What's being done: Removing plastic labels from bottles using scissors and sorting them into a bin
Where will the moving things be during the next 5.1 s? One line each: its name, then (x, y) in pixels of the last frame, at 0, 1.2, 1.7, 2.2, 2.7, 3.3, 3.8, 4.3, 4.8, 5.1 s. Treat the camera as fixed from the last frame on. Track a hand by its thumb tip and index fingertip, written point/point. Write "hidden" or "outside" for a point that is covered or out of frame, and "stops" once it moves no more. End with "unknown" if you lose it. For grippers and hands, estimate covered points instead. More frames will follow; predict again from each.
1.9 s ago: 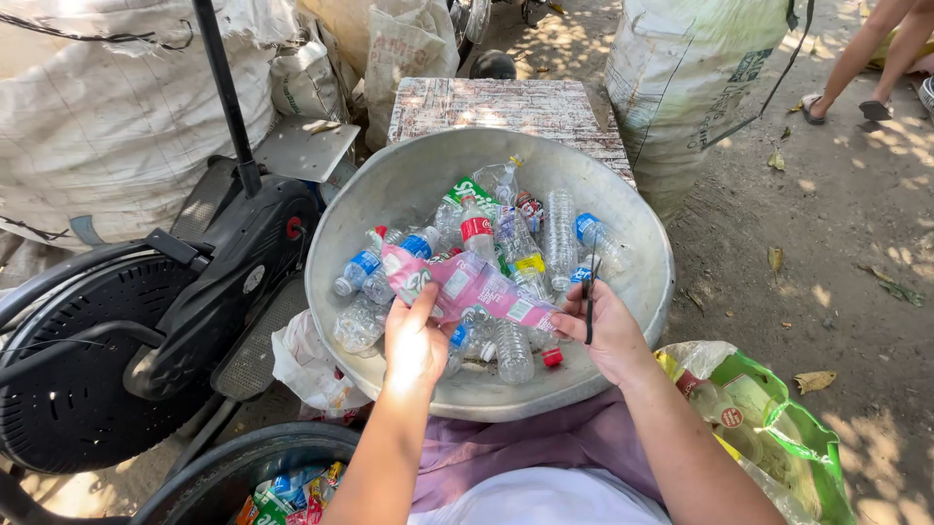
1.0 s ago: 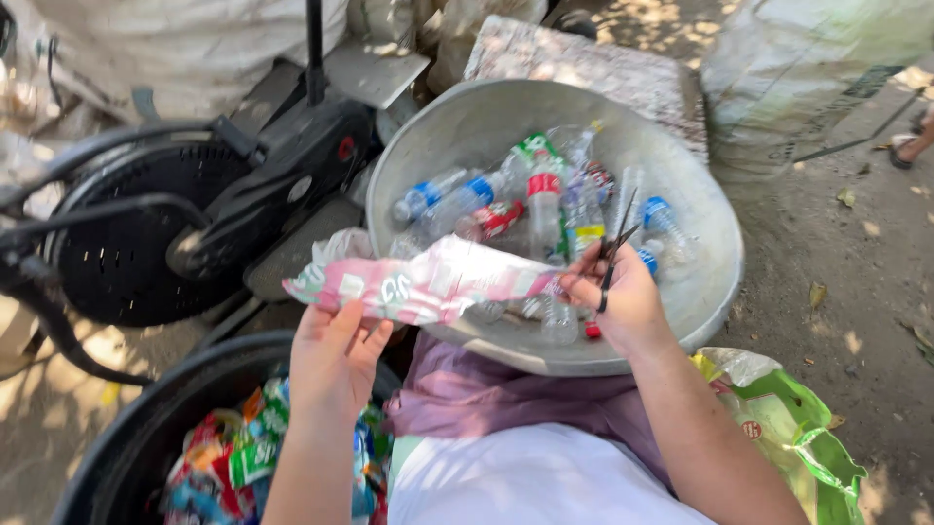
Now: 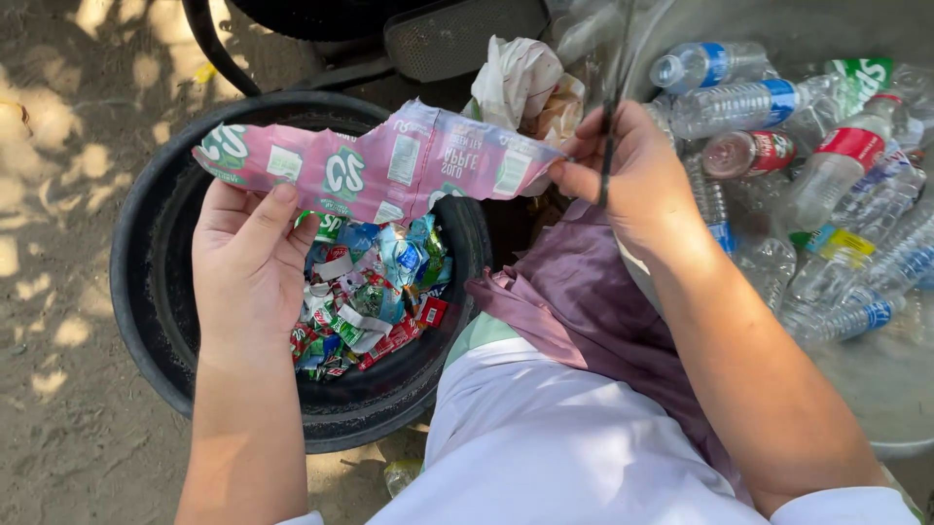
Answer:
black scissors: (611, 109) (477, 240) (712, 199) (921, 357) (871, 377) (871, 383) (864, 376) (858, 371) (841, 337) (861, 340)
clear ribbed bottle without label: (744, 297) (744, 297) (744, 297) (744, 297) (744, 297) (744, 297) (744, 297) (756, 349) (815, 356) (863, 361)
clear water bottle with blue label: (715, 226) (715, 226) (715, 226) (715, 226) (715, 226) (715, 226) (715, 226) (715, 226) (702, 261) (837, 305)
left hand: (279, 197)/(264, 167) (317, 298)/(298, 297) (330, 247)/(323, 242) (536, 246)/(535, 199) (725, 341)/(768, 310) (778, 339)/(801, 273) (766, 290)/(827, 250) (773, 340)/(806, 352) (755, 314)/(754, 299) (827, 311)/(825, 315)
right hand: (559, 176)/(581, 134) (463, 270)/(475, 231) (638, 233)/(663, 191) (860, 354)/(914, 342) (856, 395)/(898, 395) (857, 400)/(895, 408) (845, 396)/(887, 395) (843, 393)/(881, 397) (807, 341)/(821, 332) (821, 339)/(836, 332)

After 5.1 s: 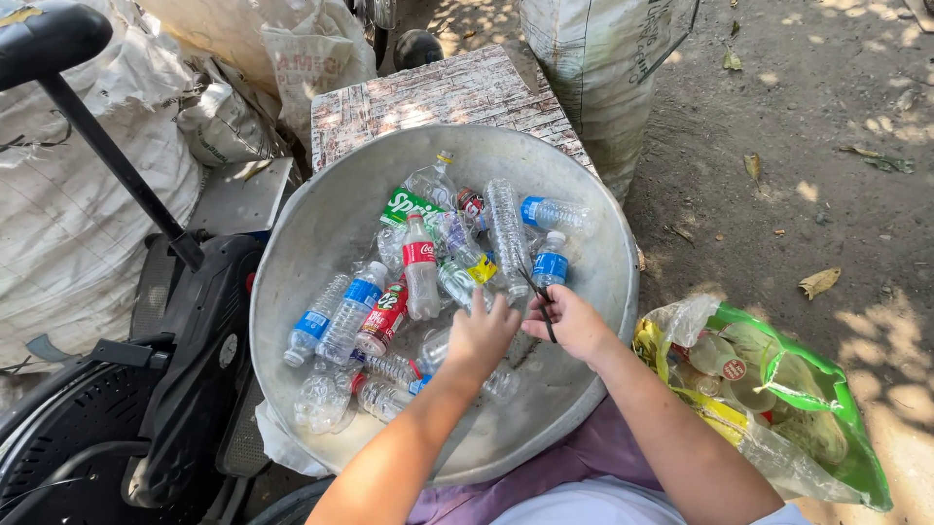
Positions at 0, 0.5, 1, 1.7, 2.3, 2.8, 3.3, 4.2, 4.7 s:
black scissors: (540, 296) (537, 296) (537, 302) (528, 310) (533, 334) (492, 402) (489, 394) (492, 382) (491, 383)
clear bottle with yellow label: (480, 271) (480, 271) (484, 276) (451, 299) (453, 322) (431, 337) (431, 339) (457, 338) (458, 335)
Coca-Cola bottle with red label: (420, 262) (386, 229) (392, 251) stops
left hand: (502, 312)/(503, 316) (423, 242)/(426, 238) (473, 269)/(492, 239) (470, 297)/(444, 285) (485, 359)/(430, 326) (447, 370)/(428, 335) (466, 376)/(419, 339) (485, 377)/(445, 338) (485, 378)/(447, 339)
right hand: (522, 327)/(531, 305) (519, 328)/(530, 305) (517, 331)/(526, 308) (502, 346)/(509, 326) (503, 365)/(512, 344) (483, 437)/(509, 439) (487, 431)/(501, 439) (481, 409)/(504, 425) (476, 410)/(499, 422)

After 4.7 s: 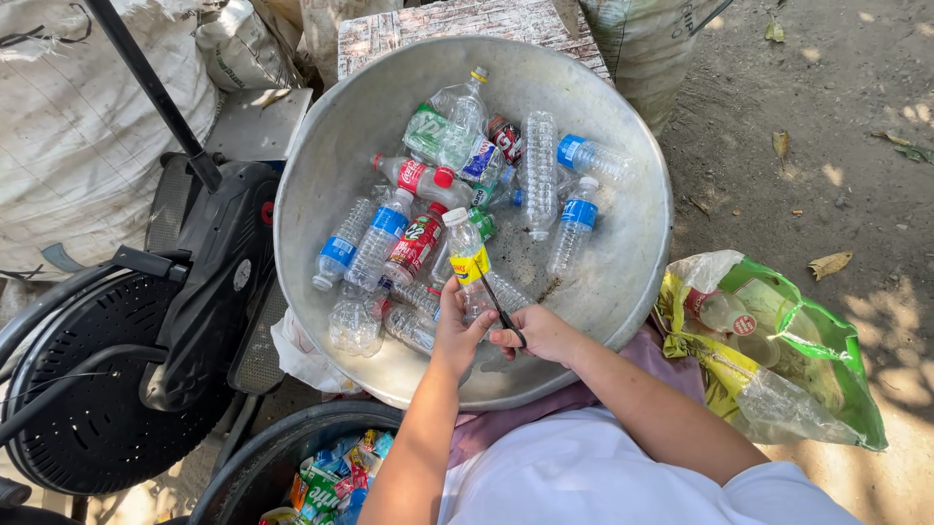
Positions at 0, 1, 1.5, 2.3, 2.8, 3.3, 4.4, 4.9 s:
left hand: (495, 311)/(460, 274) (492, 302)/(448, 260) (488, 296)/(447, 259) (493, 305)/(456, 265) (497, 310)/(452, 269) stops

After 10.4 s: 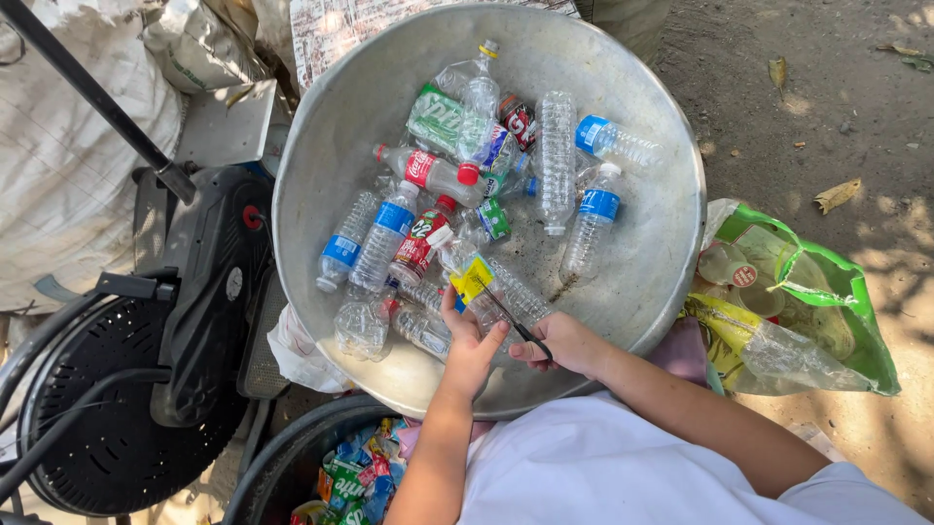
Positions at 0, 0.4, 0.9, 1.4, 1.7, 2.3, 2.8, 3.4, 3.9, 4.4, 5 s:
left hand: (505, 325)/(452, 283) (500, 323)/(459, 285) (503, 324)/(463, 286) (500, 325)/(462, 288) (506, 327)/(464, 287) (479, 308)/(469, 300) (470, 307)/(467, 308) stops

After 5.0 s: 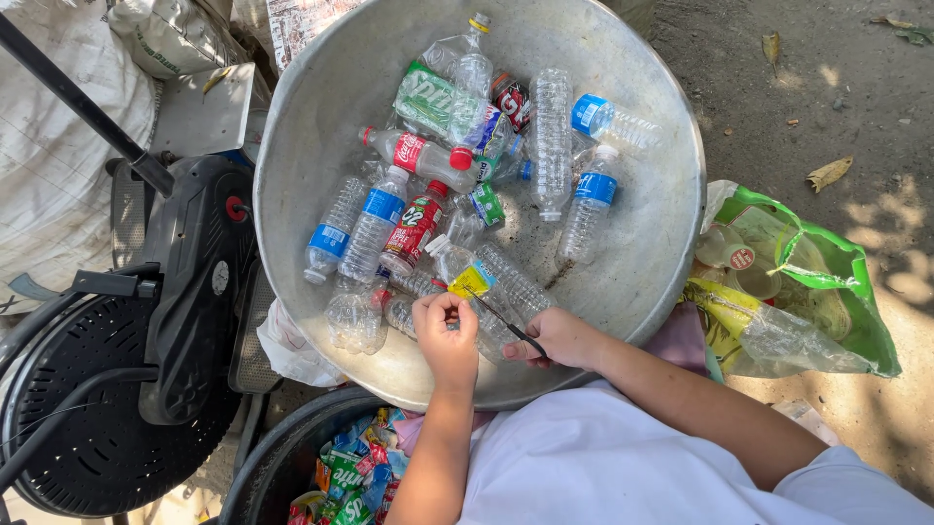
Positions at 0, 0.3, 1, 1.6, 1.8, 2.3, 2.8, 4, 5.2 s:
left hand: (464, 301)/(463, 305) (468, 301)/(459, 302) (463, 301)/(460, 302) (455, 301)/(453, 303) (454, 300)/(448, 299) (455, 294)/(454, 296) (445, 296)/(450, 300) (426, 304)/(438, 304) (444, 298)/(451, 294)

